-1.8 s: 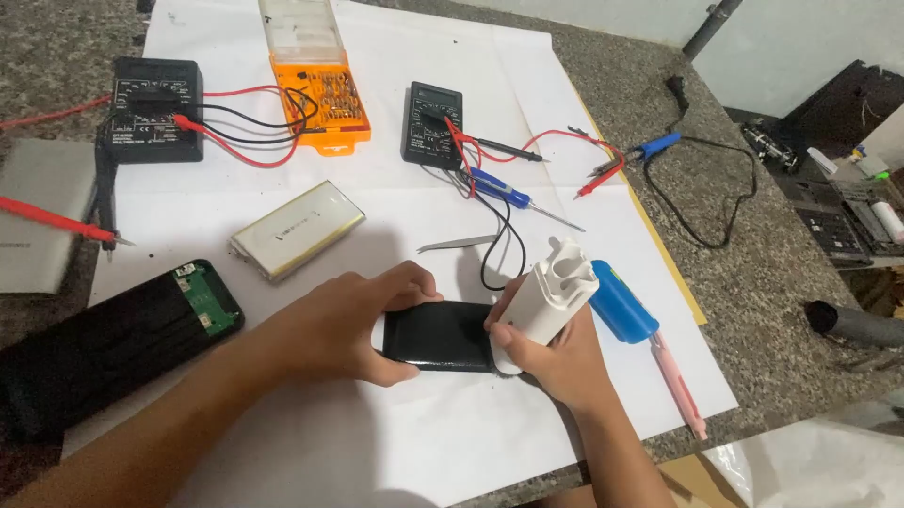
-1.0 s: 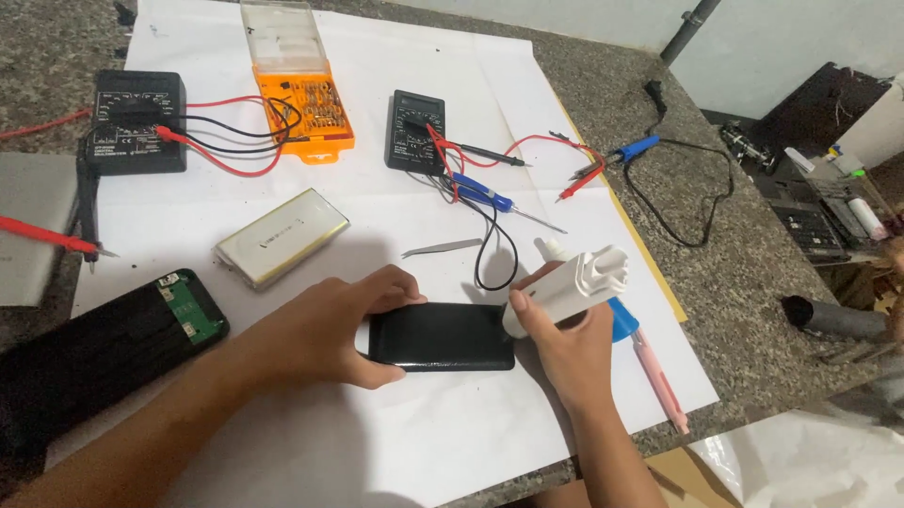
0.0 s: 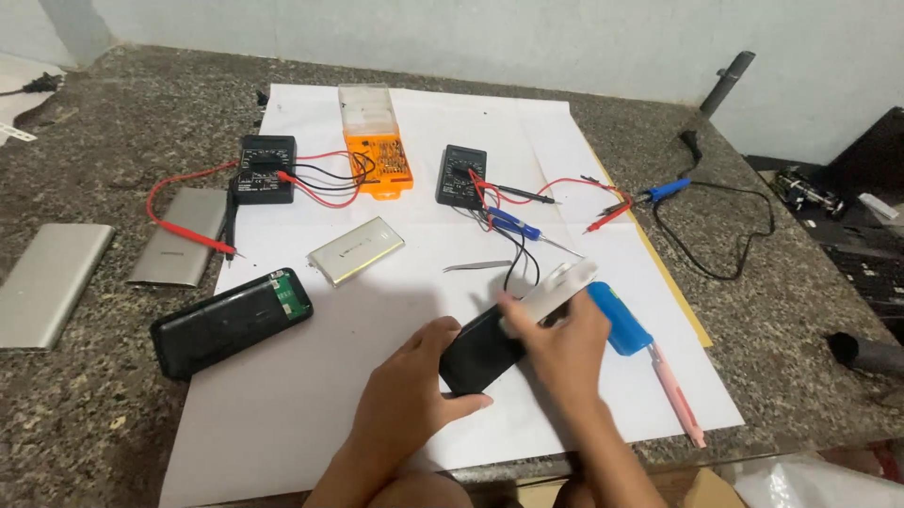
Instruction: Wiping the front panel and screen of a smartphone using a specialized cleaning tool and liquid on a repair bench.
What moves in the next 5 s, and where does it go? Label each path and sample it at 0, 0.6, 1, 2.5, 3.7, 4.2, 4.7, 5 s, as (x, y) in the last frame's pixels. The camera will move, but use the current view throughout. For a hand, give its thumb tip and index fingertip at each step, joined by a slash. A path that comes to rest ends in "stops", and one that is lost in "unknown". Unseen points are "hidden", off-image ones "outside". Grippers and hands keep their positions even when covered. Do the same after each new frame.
white cleaning brush tool: (548, 296) (479, 333) (500, 315) (522, 277) (527, 282) (525, 290) (588, 287) (583, 285)
black smartphone: (483, 351) (508, 326) (471, 361) (479, 350) (479, 350) (478, 349) (479, 338) (478, 339)
left hand: (483, 406)/(455, 335) (479, 402)/(450, 310) (490, 410)/(458, 316) (472, 405)/(434, 325) (471, 402)/(434, 327) (469, 402)/(434, 326) (438, 394)/(434, 328) (453, 389)/(425, 321)
right hand: (502, 298)/(543, 312) (444, 344)/(479, 343) (463, 330)/(486, 336) (483, 281)/(522, 289) (492, 291)/(533, 304) (493, 299)/(528, 301) (571, 283)/(612, 263) (562, 286)/(629, 250)

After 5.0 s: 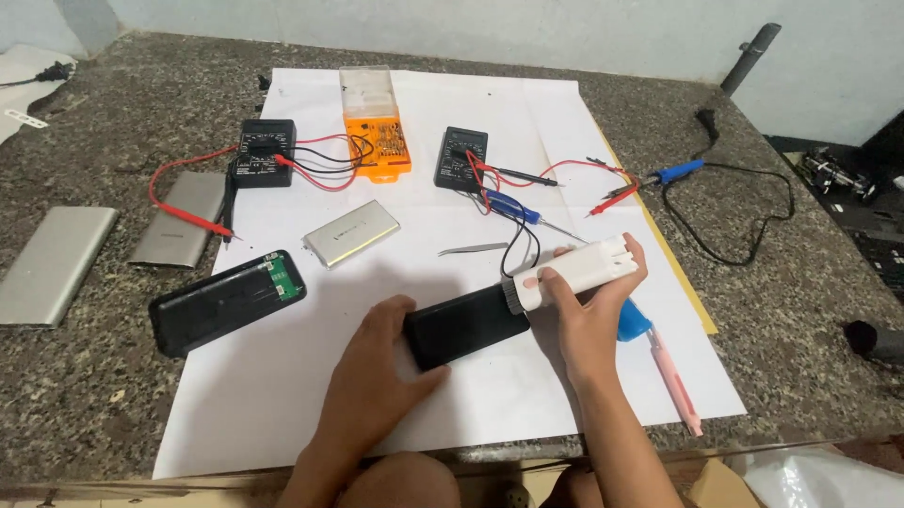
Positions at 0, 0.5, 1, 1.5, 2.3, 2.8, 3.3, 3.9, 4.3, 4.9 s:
white cleaning brush tool: (572, 272) (564, 278) (548, 281) (559, 279) (562, 283) (514, 296) (539, 284) (519, 293) (544, 287) (486, 280)
black smartphone: (466, 326) (463, 327) (461, 330) (468, 331) (469, 329) (455, 335) (462, 331) (456, 335) (462, 332) (448, 337)
right hand: (549, 272)/(620, 237) (541, 282)/(598, 240) (523, 289)/(570, 243) (537, 283)/(599, 242) (537, 283)/(605, 257) (493, 302)/(545, 258) (515, 286)/(580, 250) (493, 298)/(550, 256) (520, 290)/(586, 260) (461, 293)/(511, 239)

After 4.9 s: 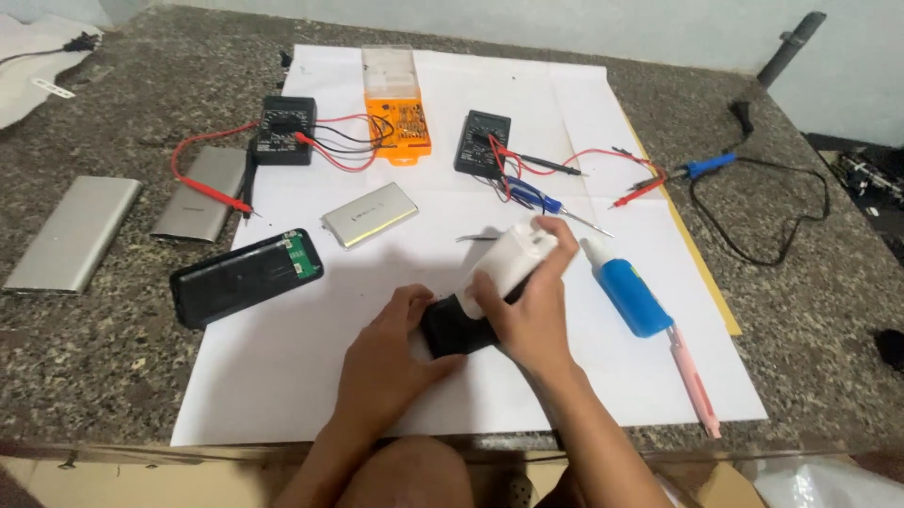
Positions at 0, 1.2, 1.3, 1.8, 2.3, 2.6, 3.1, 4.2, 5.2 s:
white cleaning brush tool: (506, 267) (493, 274) (499, 279) (490, 288) (556, 284) (520, 296) (515, 302) (524, 302) (621, 310)
black smartphone: (463, 323) (457, 328) (459, 327) (457, 330) (474, 317) (459, 322) (455, 319) (464, 310) (497, 316)
left hand: (458, 365)/(431, 304) (458, 366)/(429, 304) (460, 365)/(429, 303) (463, 356)/(430, 305) (460, 360)/(431, 305) (465, 362)/(432, 307) (461, 359)/(430, 308) (466, 362)/(427, 306) (480, 309)/(474, 258)
right hand: (480, 279)/(533, 226) (467, 286)/(528, 241) (474, 287)/(537, 248) (463, 302)/(525, 258) (534, 283)/(600, 258) (493, 304)/(560, 267) (487, 315)/(551, 270) (497, 311)/(560, 273) (604, 301)/(702, 288)

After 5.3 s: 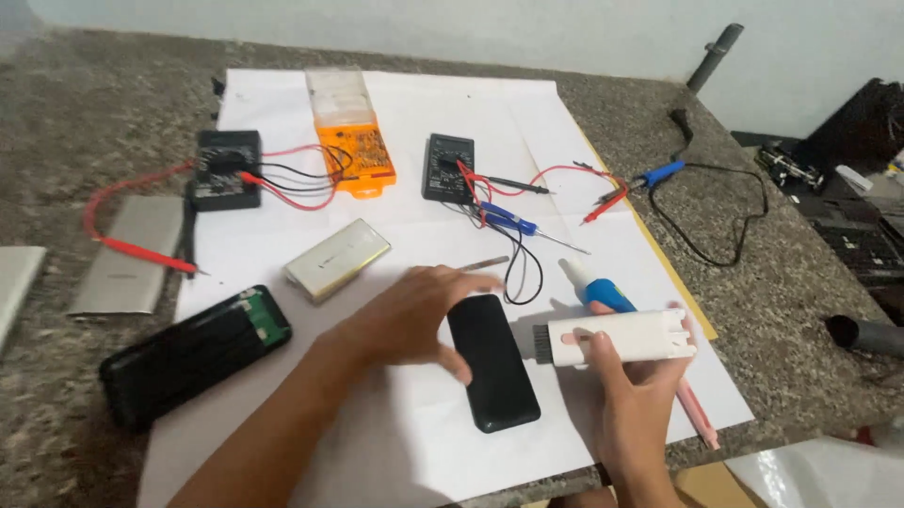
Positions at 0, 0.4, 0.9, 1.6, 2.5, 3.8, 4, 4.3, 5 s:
white cleaning brush tool: (616, 339) (630, 334) (626, 331) (608, 344) (599, 349) (616, 349) (589, 347) (591, 349) (585, 338)
black smartphone: (493, 361) (496, 368) (495, 353) (496, 339) stops
left hand: (466, 385)/(500, 297) (469, 386)/(485, 308) (467, 380)/(482, 303) (481, 374)/(461, 308) (461, 378)/(465, 317) stops
right hand: (600, 336)/(671, 307) (631, 334)/(648, 306) (623, 330)/(643, 306) (579, 336)/(623, 320) (569, 348)/(596, 328) (584, 347)/(600, 325) (556, 347)/(576, 322) (562, 354)/(591, 333) (550, 335)/(571, 318)

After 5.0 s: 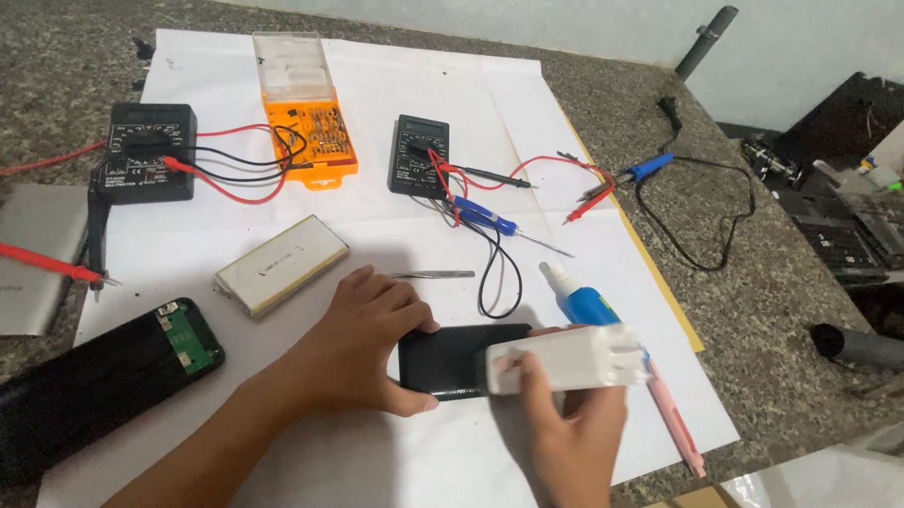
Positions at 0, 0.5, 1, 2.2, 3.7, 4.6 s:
white cleaning brush tool: (565, 360) (567, 330) (577, 311) (605, 315) (611, 326) (613, 336)
right hand: (526, 357)/(549, 336) (538, 332)/(560, 313) (553, 313)/(574, 300) (583, 311)/(597, 300) (596, 314)/(608, 306) (593, 323)/(600, 321)

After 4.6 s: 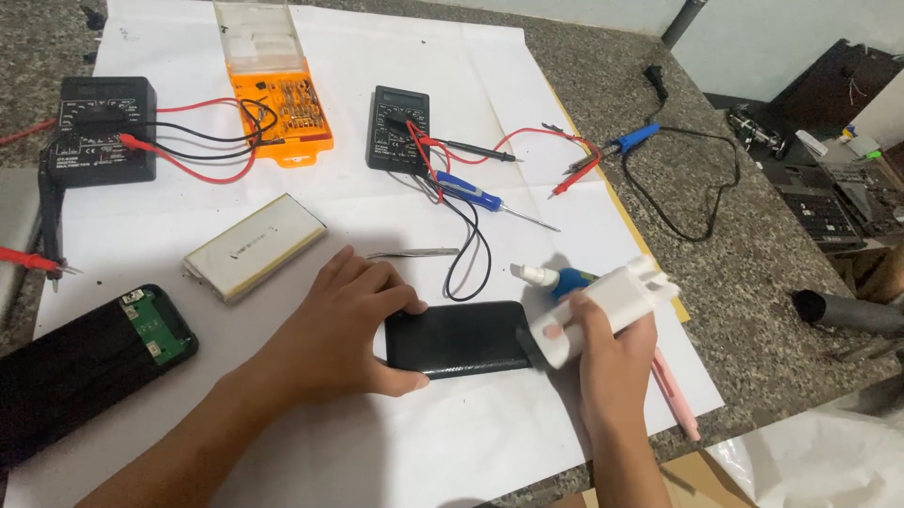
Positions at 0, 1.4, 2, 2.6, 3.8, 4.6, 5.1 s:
white cleaning brush tool: (599, 310) (596, 294) (582, 297) (580, 283) (574, 267) (547, 299) (556, 271)
right hand: (579, 298)/(586, 295) (569, 278)/(578, 275) (554, 293)/(565, 288) (551, 273)/(558, 283) (575, 275)/(577, 245) (555, 297)/(533, 274) (552, 294)/(566, 226)

